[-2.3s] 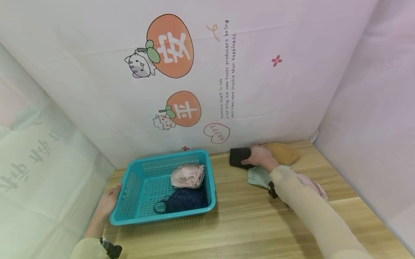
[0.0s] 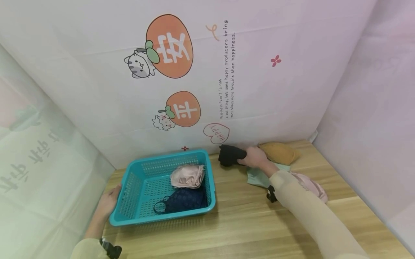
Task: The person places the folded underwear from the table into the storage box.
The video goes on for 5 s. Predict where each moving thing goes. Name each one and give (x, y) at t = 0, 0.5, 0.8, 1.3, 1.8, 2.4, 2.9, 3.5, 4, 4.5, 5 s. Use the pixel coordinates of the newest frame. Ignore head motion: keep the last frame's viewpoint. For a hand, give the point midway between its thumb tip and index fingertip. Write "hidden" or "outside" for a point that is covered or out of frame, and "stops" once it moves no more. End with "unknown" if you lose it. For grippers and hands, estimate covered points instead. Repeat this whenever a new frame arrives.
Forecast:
black folded underwear: (232, 155) (230, 153) (229, 151) (225, 149) (219, 148) (205, 152) (195, 157) (184, 163) (175, 170) (167, 179) (156, 189)
right hand: (244, 156) (242, 155) (240, 154) (237, 154) (231, 153) (218, 155) (209, 159) (198, 163) (189, 168) (182, 176) (173, 184)

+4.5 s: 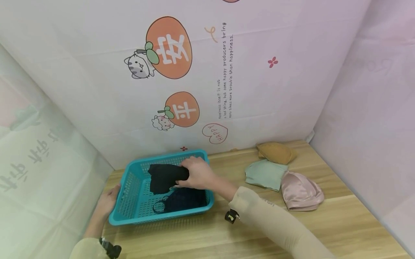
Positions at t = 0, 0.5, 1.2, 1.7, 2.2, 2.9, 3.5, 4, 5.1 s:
black folded underwear: (167, 177) (156, 187) (152, 191) (163, 200) stops
right hand: (182, 175) (172, 184) (169, 186) (167, 192) (171, 190) (182, 184) (187, 178) (193, 175) (206, 169)

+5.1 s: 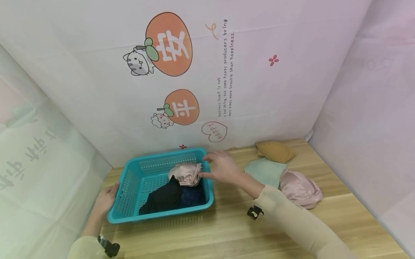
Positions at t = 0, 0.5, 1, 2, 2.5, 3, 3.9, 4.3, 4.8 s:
right hand: (205, 168) (210, 165) (215, 164) (223, 162) (230, 161) (237, 161) (249, 158) (254, 159) (262, 160)

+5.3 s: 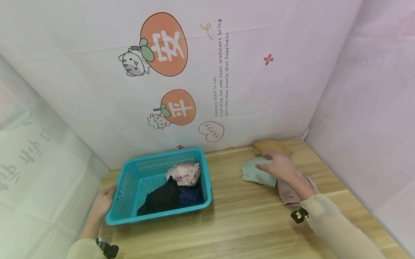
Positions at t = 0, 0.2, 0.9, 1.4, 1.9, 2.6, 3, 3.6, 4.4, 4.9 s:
mint green folded underwear: (259, 172) (259, 172) (259, 172) (259, 172) (259, 171) (258, 171) (258, 171) (256, 172) (253, 172) (250, 168)
right hand: (263, 159) (264, 160) (268, 162) (269, 164) (268, 166) (269, 169) (269, 170) (267, 171) (266, 173) (263, 170)

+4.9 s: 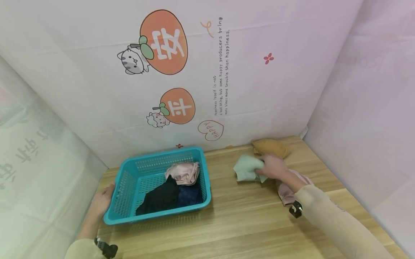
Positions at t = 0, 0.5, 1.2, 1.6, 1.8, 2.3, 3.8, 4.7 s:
mint green folded underwear: (250, 168) (248, 164) (242, 160) (238, 156) (236, 153) (230, 147) (208, 139) (188, 142)
right hand: (262, 169) (261, 165) (255, 158) (252, 156) (250, 153) (246, 149) (221, 137) (202, 140)

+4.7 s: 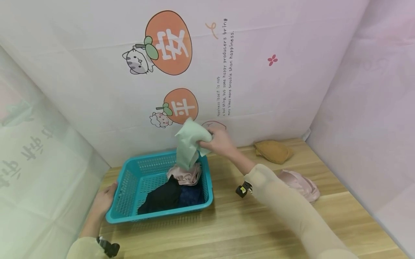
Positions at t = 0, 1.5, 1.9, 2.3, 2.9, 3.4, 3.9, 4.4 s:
mint green folded underwear: (191, 142) (166, 151) (163, 157) (167, 172) stops
right hand: (205, 140) (180, 148) (176, 149) (179, 151) (183, 152) (191, 152) (201, 151) (209, 149)

